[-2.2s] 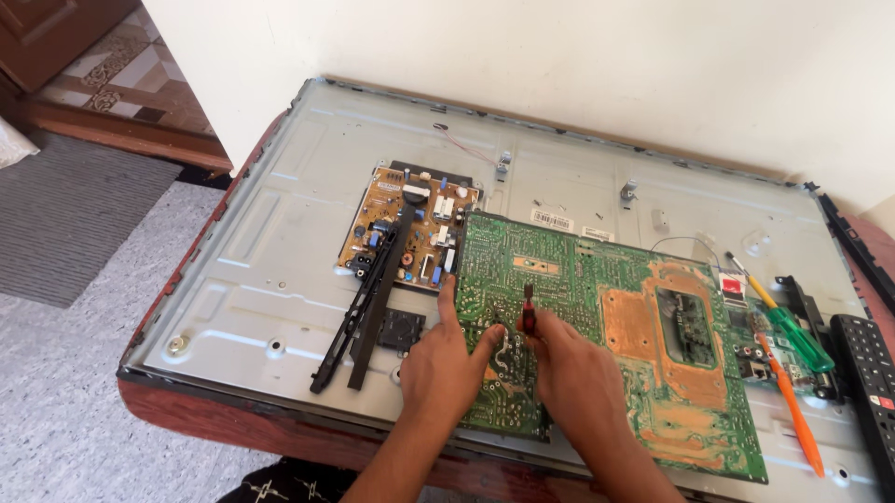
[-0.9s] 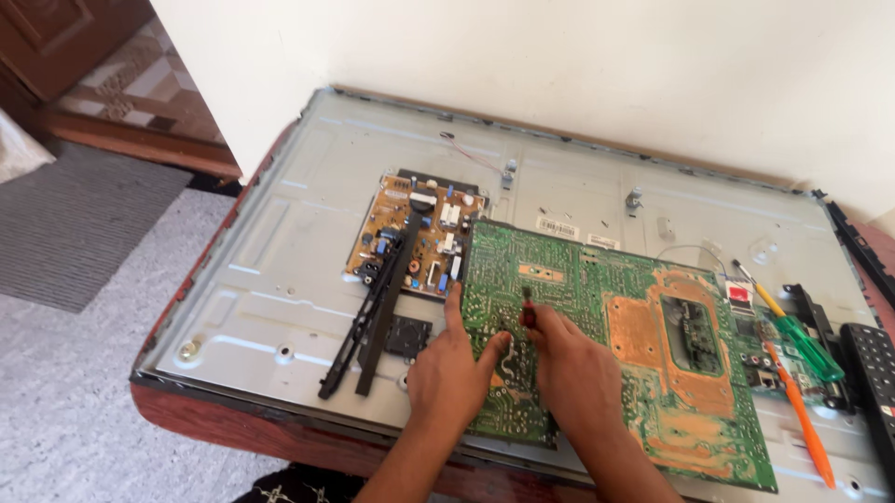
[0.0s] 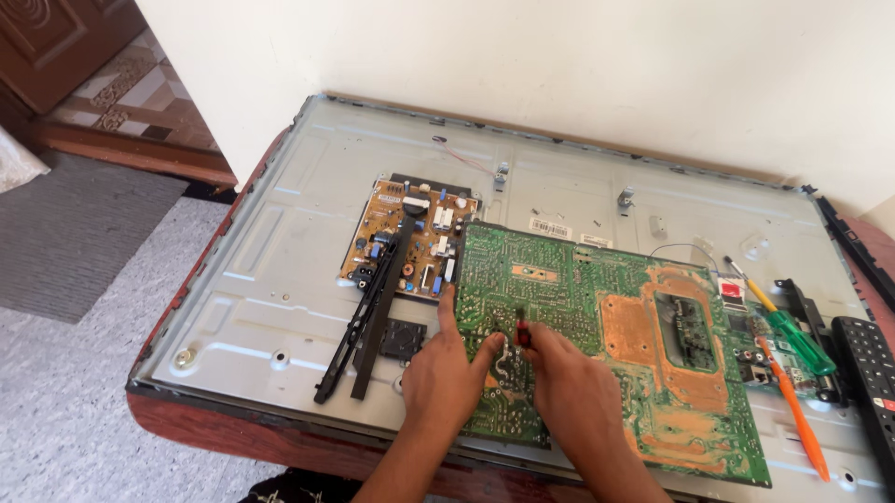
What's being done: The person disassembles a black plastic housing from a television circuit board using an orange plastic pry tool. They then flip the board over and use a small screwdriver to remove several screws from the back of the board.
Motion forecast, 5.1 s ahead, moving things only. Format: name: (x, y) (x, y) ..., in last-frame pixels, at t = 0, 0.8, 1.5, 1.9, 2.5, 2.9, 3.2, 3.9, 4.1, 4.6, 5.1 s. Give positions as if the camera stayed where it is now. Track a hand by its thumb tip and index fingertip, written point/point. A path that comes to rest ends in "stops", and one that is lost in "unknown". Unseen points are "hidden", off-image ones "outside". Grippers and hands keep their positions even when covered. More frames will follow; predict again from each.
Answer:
small red-handled screwdriver: (522, 331) (524, 325) (579, 319) (856, 362) (760, 358) (695, 355) (646, 354) hidden hidden hidden hidden
orange plastic toothbrush: (793, 405) (793, 405) (793, 405) (793, 405) (808, 353) (582, 359) (596, 343) (593, 372) (592, 422) (577, 405) (742, 329)
right hand: (527, 348)/(527, 331) (528, 351)/(527, 333) (551, 336)/(561, 327) (792, 378)/(817, 391) (807, 376)/(801, 354) (603, 385)/(603, 379) (621, 381)/(617, 363) (630, 399)/(611, 377) (627, 430)/(601, 405) (612, 416)/(585, 392) (742, 346)/(741, 328)

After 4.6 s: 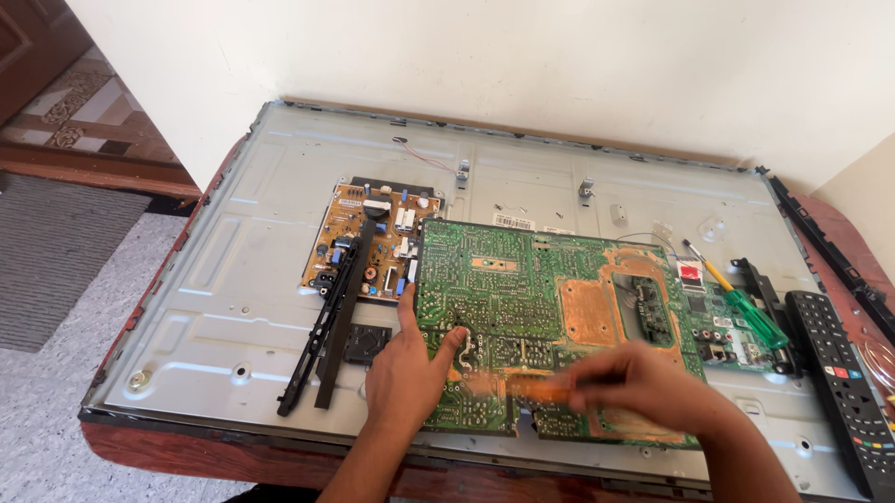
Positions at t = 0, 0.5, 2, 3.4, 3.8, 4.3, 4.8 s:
small red-handled screwdriver: hidden hidden (530, 332) (498, 319) (493, 314) (471, 304) (492, 309)
orange plastic toothbrush: (538, 391) (695, 305) (726, 339) stops
left hand: (464, 330)/(402, 287) (463, 333)/(399, 288) (473, 330)/(439, 274) (505, 375)/(481, 303) (501, 374)/(479, 305) (499, 370)/(476, 313) (503, 370)/(477, 302)
right hand: (575, 400)/(551, 378) (699, 322)/(698, 304) (502, 358)/(500, 351) (499, 339)/(502, 326) (494, 332)/(495, 315) (489, 327)/(481, 307) (496, 333)/(491, 311)

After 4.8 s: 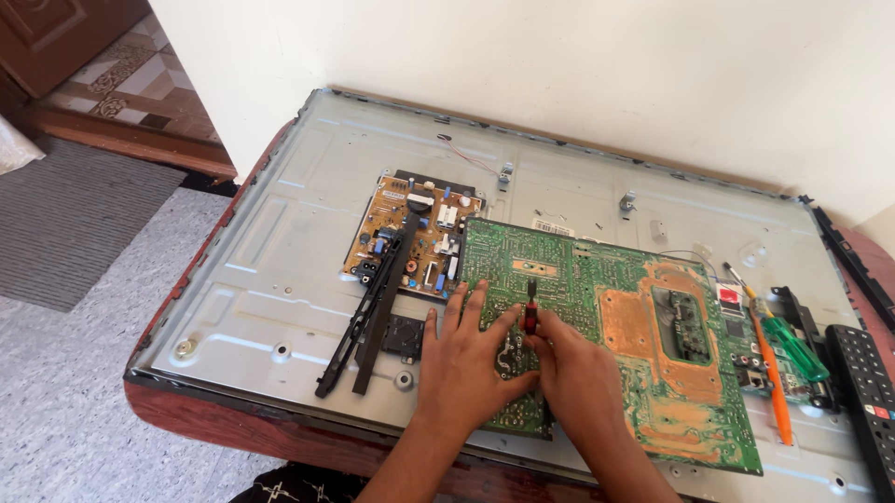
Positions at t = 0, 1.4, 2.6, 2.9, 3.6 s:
small red-handled screwdriver: (530, 313) (557, 305) (571, 328) (591, 336) (583, 342)
right hand: (532, 337)/(529, 315) (545, 324)/(545, 313) (542, 338)/(549, 335) (543, 339)/(556, 336) (547, 347)/(557, 346)

